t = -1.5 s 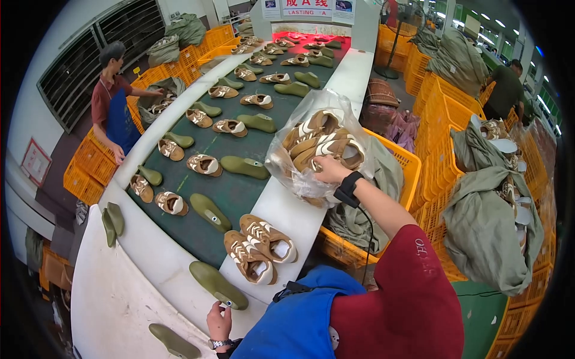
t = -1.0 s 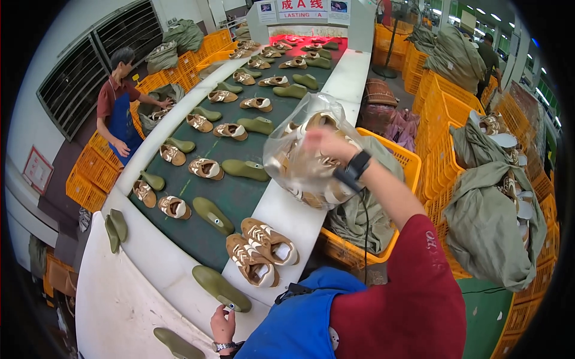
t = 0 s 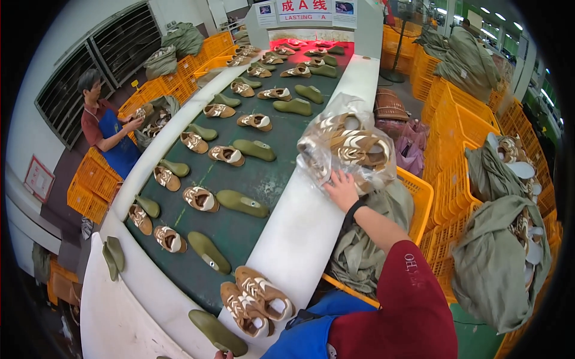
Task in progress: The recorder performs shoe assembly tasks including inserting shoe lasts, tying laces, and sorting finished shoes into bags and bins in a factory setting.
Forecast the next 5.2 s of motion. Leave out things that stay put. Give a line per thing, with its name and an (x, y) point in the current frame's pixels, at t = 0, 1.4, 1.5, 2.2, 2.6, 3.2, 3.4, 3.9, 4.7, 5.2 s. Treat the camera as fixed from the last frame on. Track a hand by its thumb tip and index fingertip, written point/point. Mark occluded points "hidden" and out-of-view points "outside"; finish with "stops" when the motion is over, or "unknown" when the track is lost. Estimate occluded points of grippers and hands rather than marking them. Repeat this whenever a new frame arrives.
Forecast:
clear plastic bag of shoe uppers: (346, 146) (361, 106) stops
green shoe last: (217, 331) (217, 331) (217, 331) (217, 331) (217, 331) (214, 318) (215, 318) (212, 320) (194, 280) (198, 279)
green shoe last: outside outside outside outside (200, 343) (204, 338) (204, 338) (208, 346) (201, 352) (201, 352)
left hand: (230, 353)/(226, 353) (239, 352)/(218, 347) (238, 353)/(217, 348) outside (221, 347)/(201, 343) (231, 348)/(207, 335) (231, 347)/(209, 329) (221, 343)/(208, 335) (230, 340)/(225, 337) (225, 340)/(221, 337)
right hand: (331, 192)/(324, 184) (298, 281)/(286, 274) (294, 292)/(282, 283) (268, 331)/(261, 326) (247, 350)/(231, 336) (233, 350)/(228, 345) (229, 348)/(229, 345) (229, 350)/(220, 343) (211, 292)/(204, 290) (231, 310)/(229, 306)

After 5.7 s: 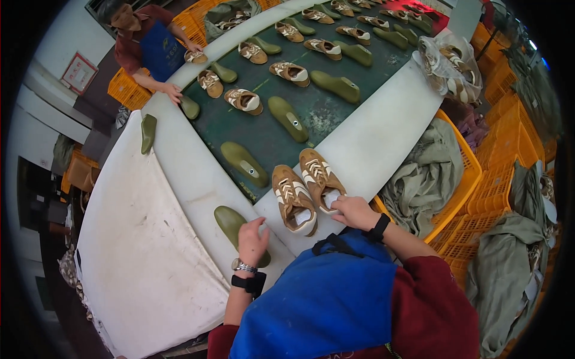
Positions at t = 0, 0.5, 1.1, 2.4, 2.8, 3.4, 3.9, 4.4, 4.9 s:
brown and white laced shoe upper: (323, 181) (321, 183) (316, 178) (270, 205) (266, 204) (266, 187) (280, 190) (285, 197) (291, 197)
left hand: (268, 230)/(264, 220) (281, 239)/(275, 222) (254, 246)/(242, 233) (275, 227)/(240, 195) (268, 231)/(257, 210) (270, 217)/(272, 206) (268, 211)/(262, 202) (277, 217)/(270, 210) (279, 220)/(289, 206)
right hand: (336, 218)/(336, 210) (336, 221)/(336, 213) (327, 213)/(327, 204) (288, 222)/(273, 197) (279, 230)/(263, 209) (278, 216)/(270, 202) (291, 209)/(283, 201) (301, 215)/(290, 209) (302, 217)/(296, 207)

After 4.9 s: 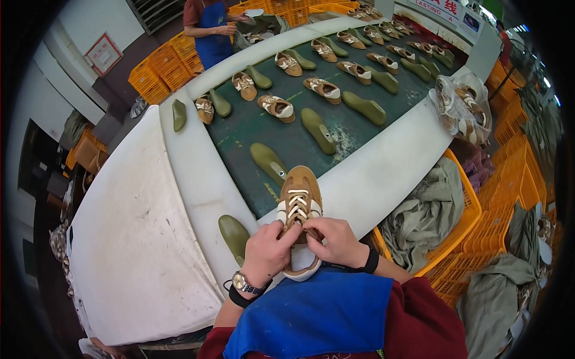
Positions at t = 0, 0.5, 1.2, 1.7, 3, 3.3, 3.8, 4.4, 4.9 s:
brown and white laced shoe upper: (300, 218) (294, 223) (312, 207) (324, 198) (295, 192) (284, 146) (236, 134) (251, 133) (251, 133)
brown and white laced shoe upper: (301, 215) (301, 215) (301, 215) (301, 215) (301, 215) (301, 215) (301, 215) (295, 215) (325, 202)
left hand: (287, 238)/(299, 227) (281, 248)/(287, 245) (293, 240)/(294, 230) (304, 243)/(301, 237) (262, 244)/(249, 229) (262, 258)/(244, 246) (258, 259)/(241, 248) (251, 255)/(235, 242) (251, 258)/(234, 245)
right hand: (309, 238)/(305, 228) (314, 235)/(319, 220) (296, 239)/(298, 228) (301, 242)/(301, 231) (326, 208)/(321, 198) (309, 153)/(304, 147) (255, 148)/(251, 142) (321, 249)/(311, 237) (335, 237)/(344, 224)

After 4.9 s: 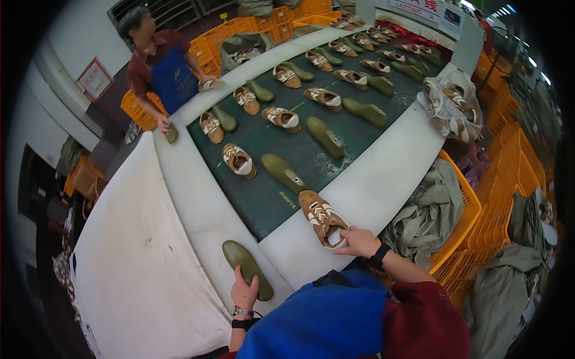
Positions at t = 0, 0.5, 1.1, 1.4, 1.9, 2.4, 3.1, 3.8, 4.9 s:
brown and white laced shoe upper: (323, 219) (362, 216) (319, 199) (263, 239) (292, 216) (287, 230) (309, 245) (309, 246) (307, 253)
left hand: (256, 278)/(238, 267) (254, 280)/(236, 267) (256, 276)/(238, 259) (270, 266)/(262, 237) (296, 246)/(264, 217) (287, 250)/(280, 226) (296, 250)/(293, 239) (289, 251)/(289, 239) (293, 272)/(299, 269)
right hand: (336, 252)/(345, 238) (355, 235)/(363, 222) (325, 242)/(329, 240) (300, 281)/(297, 271) (313, 254)/(311, 238) (312, 256)/(306, 226) (314, 246)/(311, 239) (316, 254)/(311, 255) (326, 245)/(330, 238)

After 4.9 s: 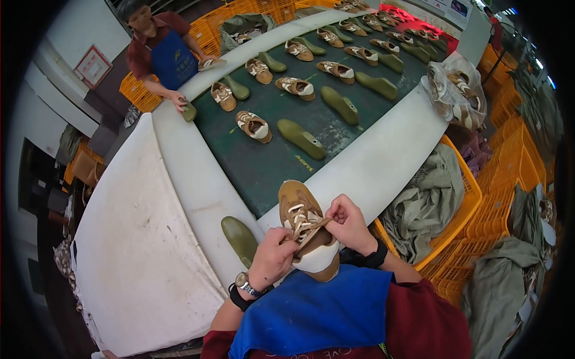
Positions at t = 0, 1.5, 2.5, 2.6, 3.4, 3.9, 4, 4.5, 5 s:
green shoe last: (241, 241) (241, 179) (237, 206) (237, 206) hidden hidden hidden hidden hidden
brown and white laced shoe upper: (307, 229) (341, 203) hidden hidden (216, 315) (223, 323) (226, 322) (231, 322) (229, 316)
left hand: (292, 249)/(299, 246) (259, 191)/(246, 183) (271, 332)/(259, 328) (268, 331)/(257, 328) (240, 323)/(212, 319) (223, 334)/(204, 329) (225, 334)/(210, 329) (223, 339)/(217, 333) (219, 334)/(216, 331)
right hand: (327, 222)/(331, 214) (350, 234)/(348, 213) (298, 241)/(289, 242) (295, 241)/(286, 243) (239, 303)/(231, 302) (242, 311)/(234, 307) (243, 310)/(235, 306) (248, 305)/(239, 302) (245, 297)/(237, 296)

